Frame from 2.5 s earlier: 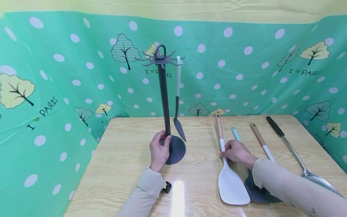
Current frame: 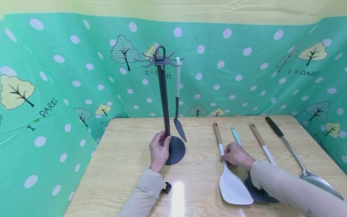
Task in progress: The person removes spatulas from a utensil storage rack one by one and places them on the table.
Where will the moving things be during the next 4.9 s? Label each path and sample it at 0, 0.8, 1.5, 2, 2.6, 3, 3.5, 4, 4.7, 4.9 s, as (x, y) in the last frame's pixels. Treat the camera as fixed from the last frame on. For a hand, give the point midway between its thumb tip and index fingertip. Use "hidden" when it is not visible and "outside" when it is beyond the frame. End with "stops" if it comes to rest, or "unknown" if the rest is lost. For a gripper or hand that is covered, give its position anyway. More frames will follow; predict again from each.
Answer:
white spatula with wooden handle: (226, 167) (226, 182) stops
right hand: (222, 160) (222, 147) (218, 138) (207, 134) (193, 127) (182, 117) (174, 109) (173, 112) (174, 114) (174, 115)

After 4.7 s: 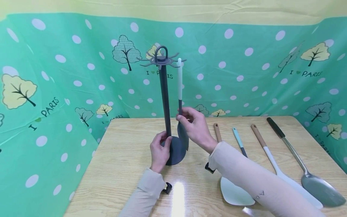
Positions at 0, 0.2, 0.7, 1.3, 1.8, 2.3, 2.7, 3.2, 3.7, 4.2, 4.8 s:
dark spatula with mint handle: (180, 105) (180, 106) (180, 107) (183, 108) (188, 109) (195, 109) (200, 111) (203, 116) (203, 122) (200, 132) (199, 143)
right hand: (175, 114) (175, 115) (175, 116) (178, 117) (182, 118) (189, 118) (195, 119) (198, 123) (198, 128) (197, 135) (196, 143)

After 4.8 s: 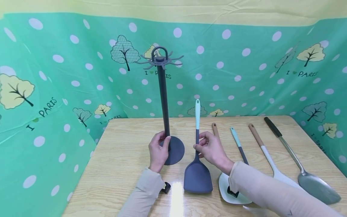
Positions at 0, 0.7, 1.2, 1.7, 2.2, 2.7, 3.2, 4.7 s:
dark spatula with mint handle: (197, 142) (198, 148) (198, 150) (198, 152) (198, 155) (197, 156) stops
right hand: (194, 143) (195, 148) (195, 150) (195, 153) (196, 155) (195, 156) (195, 157) (196, 159)

